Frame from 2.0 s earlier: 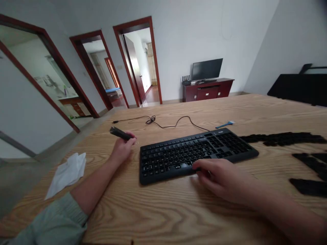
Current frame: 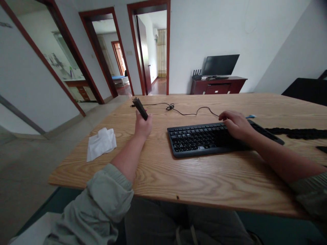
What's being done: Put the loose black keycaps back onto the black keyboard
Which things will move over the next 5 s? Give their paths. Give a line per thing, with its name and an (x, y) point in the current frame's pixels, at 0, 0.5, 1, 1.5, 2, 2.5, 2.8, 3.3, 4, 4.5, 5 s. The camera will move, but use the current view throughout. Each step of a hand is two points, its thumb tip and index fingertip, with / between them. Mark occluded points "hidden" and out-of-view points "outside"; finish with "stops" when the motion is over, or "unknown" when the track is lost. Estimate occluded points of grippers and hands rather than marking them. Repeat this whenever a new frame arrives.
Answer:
black keyboard: (221, 139) (251, 147) stops
black pen-shaped prying tool: (141, 110) (175, 113) (203, 122) (208, 123) (212, 123) (211, 122) (211, 121) (209, 121) (212, 124) (211, 126) (191, 118)
left hand: (150, 116)/(146, 112) (179, 130)/(177, 123) (197, 135)/(195, 128) (185, 136)/(186, 134) (184, 132)/(185, 131) (181, 131)/(184, 131) (181, 133)/(185, 133) (188, 137)/(189, 136) (186, 138)/(189, 139) (191, 139)/(189, 135) (193, 131)/(191, 128)
right hand: (225, 121)/(222, 122) (247, 110)/(240, 110) (194, 126)/(192, 125) (196, 124)/(196, 131) (197, 124)/(206, 135) (199, 122)/(199, 130) (198, 122)/(201, 131) (197, 120)/(200, 131) (198, 125)/(206, 135) (198, 131)/(203, 134) (197, 130)/(194, 128)

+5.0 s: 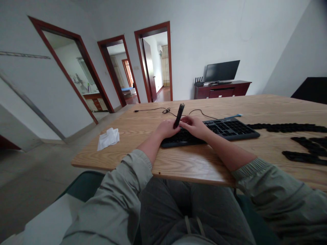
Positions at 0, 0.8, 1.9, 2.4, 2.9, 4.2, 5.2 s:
black pen-shaped prying tool: (179, 116) (178, 115) (173, 111) (157, 105) hidden (167, 108) (185, 118)
black keycap: hidden hidden hidden (192, 127) (273, 126) hidden hidden
left hand: (180, 127)/(180, 125) (177, 123)/(176, 126) (174, 118)/(173, 122) (161, 110)/(162, 116) unknown
right hand: (181, 125)/(180, 124) (180, 135)/(174, 131) (181, 135)/(175, 127) (189, 130)/(186, 128) (270, 127)/(274, 127) (243, 115)/(246, 116) (175, 121)/(178, 126)

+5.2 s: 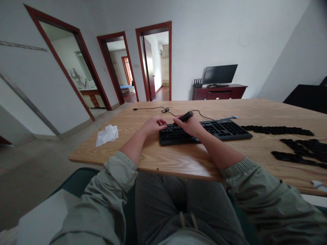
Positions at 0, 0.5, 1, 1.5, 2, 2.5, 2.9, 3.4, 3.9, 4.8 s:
black pen-shaped prying tool: (184, 118) (185, 119) (185, 119) (186, 119) (186, 118) (186, 120) (187, 120) (181, 118) (185, 123) (178, 117)
left hand: (167, 126)/(167, 125) (169, 131)/(171, 131) (168, 131)/(171, 132) (170, 131)/(171, 132) (171, 131)/(171, 132) (170, 131)/(171, 133) (171, 130)/(171, 131) (168, 130)/(170, 132) (170, 132)/(171, 134) (174, 123)/(174, 119)
right hand: (174, 120)/(177, 125) (174, 120)/(178, 127) (174, 120)/(178, 128) (176, 122)/(178, 126) (177, 120)/(178, 124) (177, 122)/(179, 125) (177, 121)/(180, 126) (172, 120)/(175, 123) (175, 127)/(177, 126) (179, 126)/(177, 121)

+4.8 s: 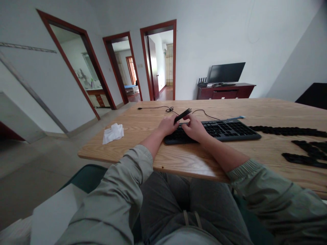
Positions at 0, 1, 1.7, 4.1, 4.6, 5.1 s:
black pen-shaped prying tool: (182, 116) (169, 109) (152, 104) (156, 106) stops
black keycap: hidden (185, 129) (191, 129) (264, 138) (262, 135) (259, 132)
left hand: (178, 121)/(179, 118) (172, 113)/(170, 114) (157, 107)/(156, 110) (160, 110)/(160, 113) stops
right hand: (183, 124)/(182, 120) (181, 131)/(176, 122) (187, 131)/(185, 130) (266, 141)/(263, 140) unknown

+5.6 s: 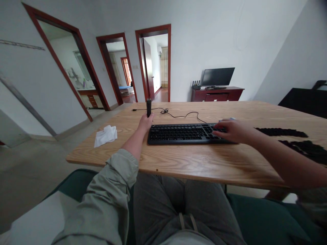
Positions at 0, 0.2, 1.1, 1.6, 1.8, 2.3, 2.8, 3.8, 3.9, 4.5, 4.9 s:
black pen-shaped prying tool: (149, 108) (152, 110) (155, 113) (156, 114) (159, 116) (164, 116) (181, 121) (184, 127) (182, 127) (182, 129) (181, 130)
right hand: (214, 133)/(214, 130) (199, 147)/(196, 139) (199, 141)/(198, 134) (200, 139)/(199, 133) (202, 136)/(200, 131) (199, 135)/(197, 129) (170, 123)/(169, 125) (170, 130)/(171, 126) (169, 131)/(169, 128) (170, 134)/(167, 131) (169, 137)/(167, 133)

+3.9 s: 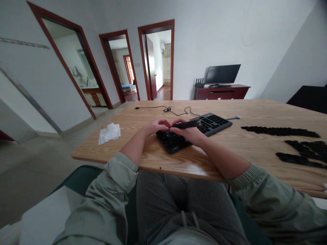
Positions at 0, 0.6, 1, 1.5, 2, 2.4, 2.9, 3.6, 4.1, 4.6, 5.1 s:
black pen-shaped prying tool: (185, 125) (185, 127) (184, 128) (185, 127) (185, 127) (184, 126) (184, 128) (186, 129) (185, 127) (188, 132) (186, 130)
black keycap: hidden hidden hidden hidden hidden hidden hidden hidden hidden (169, 133) (161, 133)
left hand: (170, 130)/(171, 128) (169, 131)/(168, 129) (169, 131)/(167, 130) (169, 134)/(168, 129) (170, 136)/(167, 134) (169, 136)/(169, 135) (169, 138)/(171, 138) (170, 137)/(169, 137) (174, 139)/(171, 136) (172, 139)/(172, 137) (165, 138)/(167, 135)
right hand: (172, 129)/(172, 126) (172, 132)/(169, 129) (172, 135)/(169, 131) (171, 133)/(170, 130) (171, 133)/(170, 130) (172, 132)/(171, 130) (170, 130)/(171, 129) (174, 135)/(170, 132) (171, 134)/(171, 125) (173, 133)/(173, 133) (171, 134)/(170, 133)

